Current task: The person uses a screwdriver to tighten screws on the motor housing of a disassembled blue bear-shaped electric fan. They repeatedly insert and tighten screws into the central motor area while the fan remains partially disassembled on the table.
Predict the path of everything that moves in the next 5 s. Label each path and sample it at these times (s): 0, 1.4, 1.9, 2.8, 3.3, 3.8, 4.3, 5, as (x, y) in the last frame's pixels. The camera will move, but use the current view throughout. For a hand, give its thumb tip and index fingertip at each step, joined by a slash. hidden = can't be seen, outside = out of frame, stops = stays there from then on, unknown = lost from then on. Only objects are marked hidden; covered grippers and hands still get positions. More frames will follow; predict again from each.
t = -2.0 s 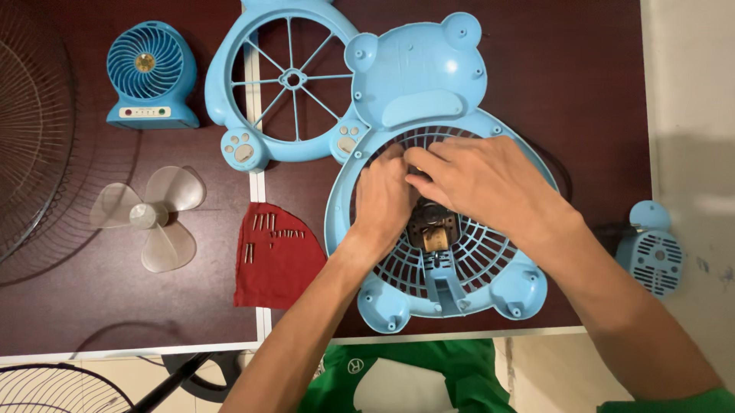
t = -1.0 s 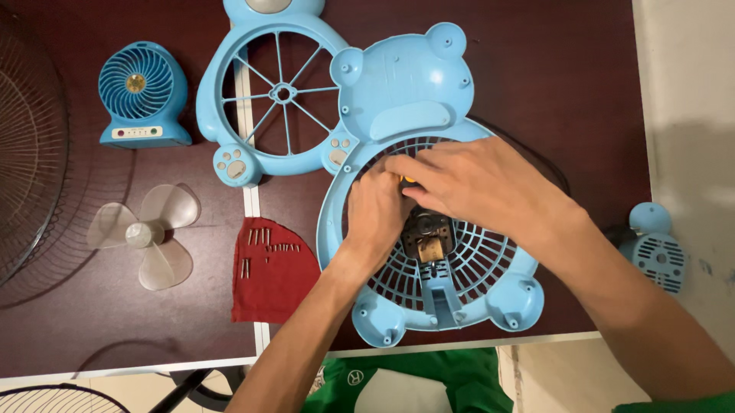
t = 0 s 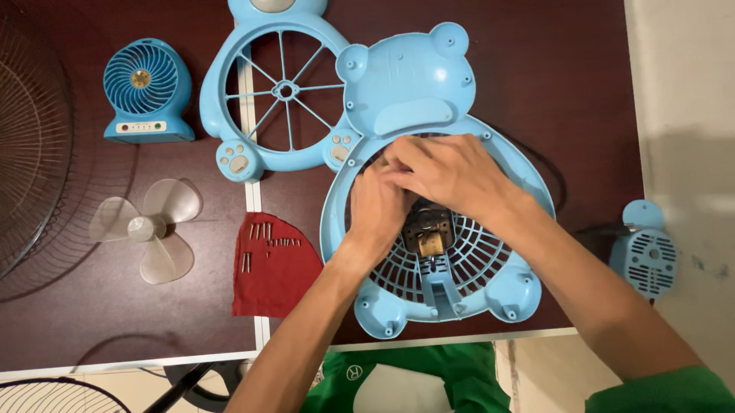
orange and black screwdriver: hidden (413, 184) (409, 177) (419, 185) (418, 182) (401, 178) (393, 193) (400, 201)
left hand: (419, 184)/(411, 166) (396, 194)/(404, 163) (402, 191)/(406, 165) (412, 199)/(407, 155) (401, 192)/(412, 151) (392, 193)/(408, 162) (366, 207)/(402, 179) (370, 230)/(406, 210)
right hand: (385, 178)/(397, 159) (407, 190)/(417, 173) (409, 187)/(418, 159) (409, 195)/(417, 177) (414, 191)/(419, 174) (433, 162)/(425, 150) (430, 201)/(418, 176) (429, 199)/(419, 179)

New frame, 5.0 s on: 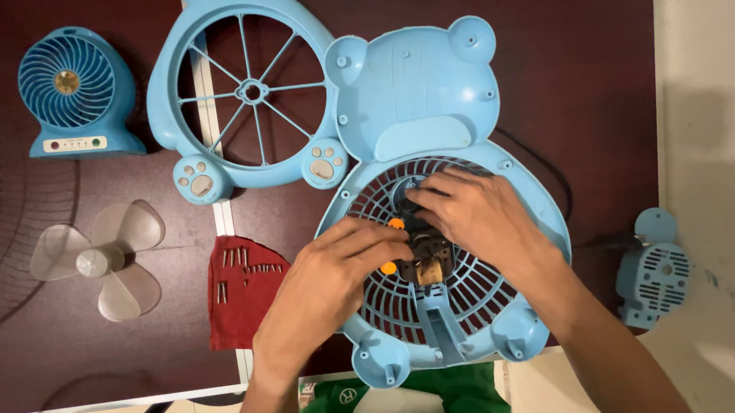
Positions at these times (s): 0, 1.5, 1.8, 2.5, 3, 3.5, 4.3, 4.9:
orange and black screwdriver: (394, 236) (398, 248) (396, 239) (401, 214) (397, 212) (405, 214) (401, 211) (399, 211)
left hand: (360, 270)/(402, 250) (372, 285)/(405, 260) (372, 279)/(404, 247) (416, 226)/(404, 193) (413, 229)/(393, 193) (397, 227)/(411, 192) (400, 227)/(403, 192) (399, 225)/(401, 193)

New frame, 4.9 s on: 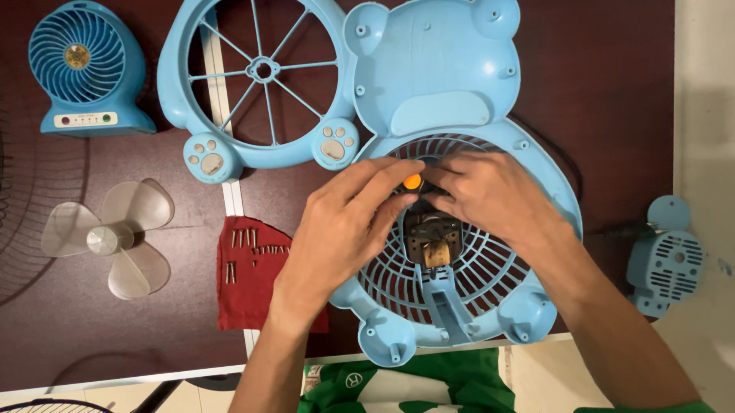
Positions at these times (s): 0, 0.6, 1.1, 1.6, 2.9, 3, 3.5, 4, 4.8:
orange and black screwdriver: (413, 184) (413, 186) (414, 185) (414, 185) (414, 189) (415, 190) (418, 191) (427, 198) (434, 202)
left hand: (413, 198)/(416, 163) (411, 200)/(415, 165) (411, 201)/(418, 164) (410, 198)/(417, 163) (411, 204)/(418, 170) (411, 205)/(419, 170) (411, 206)/(424, 172) (403, 211)/(440, 183) (390, 219)/(445, 186)

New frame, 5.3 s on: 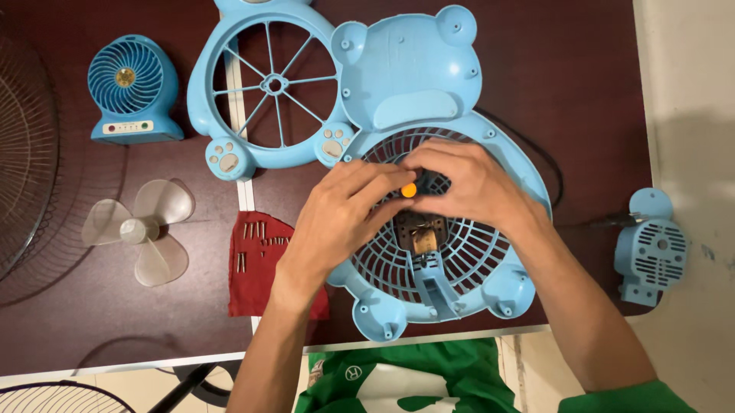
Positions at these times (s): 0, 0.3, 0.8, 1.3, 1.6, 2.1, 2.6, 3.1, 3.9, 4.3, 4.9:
orange and black screwdriver: (409, 190) (410, 188) (411, 185) (399, 199) (401, 197) (401, 194) (391, 181) (378, 174) (373, 175) stops
left hand: (408, 206)/(410, 176) (382, 205)/(418, 187) (401, 198)/(419, 170) (405, 217)/(401, 185) (399, 212)/(404, 181) (403, 208)/(402, 179) (391, 190)/(391, 159) (376, 176)/(367, 144) (374, 175)/(369, 144) (374, 172)/(367, 140) (372, 165)/(367, 135)
right hand: (413, 203)/(408, 168) (424, 187)/(406, 176) (414, 183)/(406, 139) (420, 195)/(407, 167) (418, 192)/(409, 173) (415, 188)/(410, 173) (421, 193)/(408, 170) (412, 195)/(409, 172) (412, 191)/(406, 168) stops

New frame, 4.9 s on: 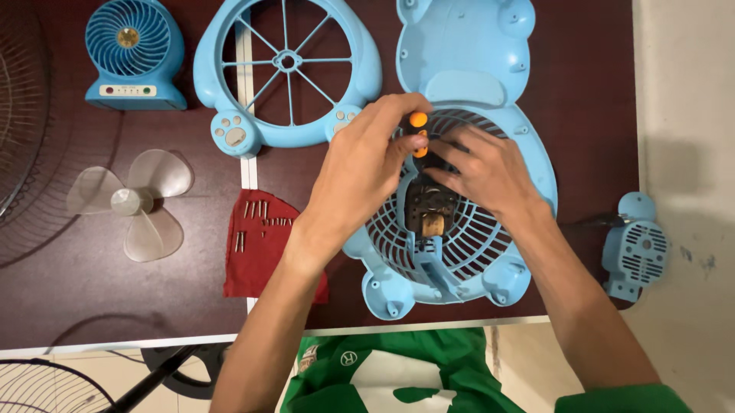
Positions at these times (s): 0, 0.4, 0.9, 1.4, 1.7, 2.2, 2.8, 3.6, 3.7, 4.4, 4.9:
orange and black screwdriver: (420, 140) (422, 146) (421, 144) (421, 143) (420, 142) (425, 142) (429, 149) (432, 149) (433, 149) (454, 145) (450, 137)
left hand: (419, 136)/(421, 103) (422, 144)/(425, 111) (424, 139)/(427, 110) (424, 140)/(422, 108) (420, 139)/(420, 108) (426, 150)/(430, 121) (428, 154)/(437, 131) (433, 157)/(439, 132) (433, 156)/(441, 131) (436, 174)/(475, 146) (438, 150)/(473, 128)

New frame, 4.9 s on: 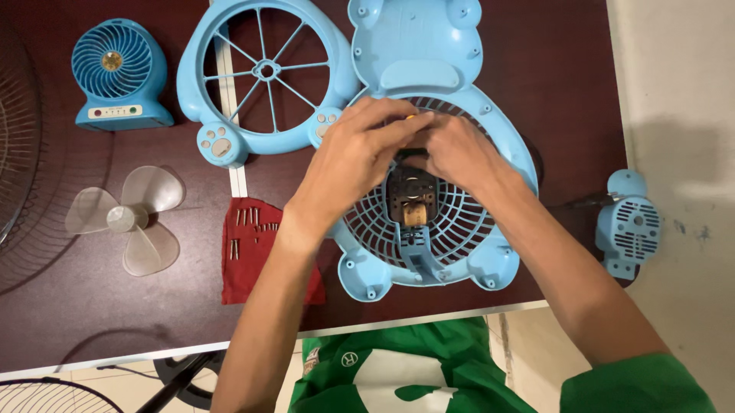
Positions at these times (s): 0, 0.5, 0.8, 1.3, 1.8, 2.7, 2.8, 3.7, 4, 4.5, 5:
orange and black screwdriver: (409, 124) (398, 135) (400, 137) (399, 142) (395, 142) (390, 142) (390, 142) (386, 138) (397, 138) (410, 138) (412, 133)
left hand: (401, 138)/(429, 112) (408, 134)/(413, 120) (386, 141)/(420, 112) (390, 136)/(412, 118) (404, 148)/(408, 134) (390, 154)/(399, 127) (391, 153)/(400, 124) (391, 149)/(399, 114) (398, 149)/(405, 122) (424, 149)/(420, 119) (406, 142)/(423, 121)
right hand: (411, 164)/(403, 142) (411, 165)/(405, 142) (410, 164)/(404, 142) (412, 168)/(409, 142) (412, 164)/(409, 135) (424, 171)/(416, 127) (421, 172)/(415, 128) (421, 166)/(416, 141) stops

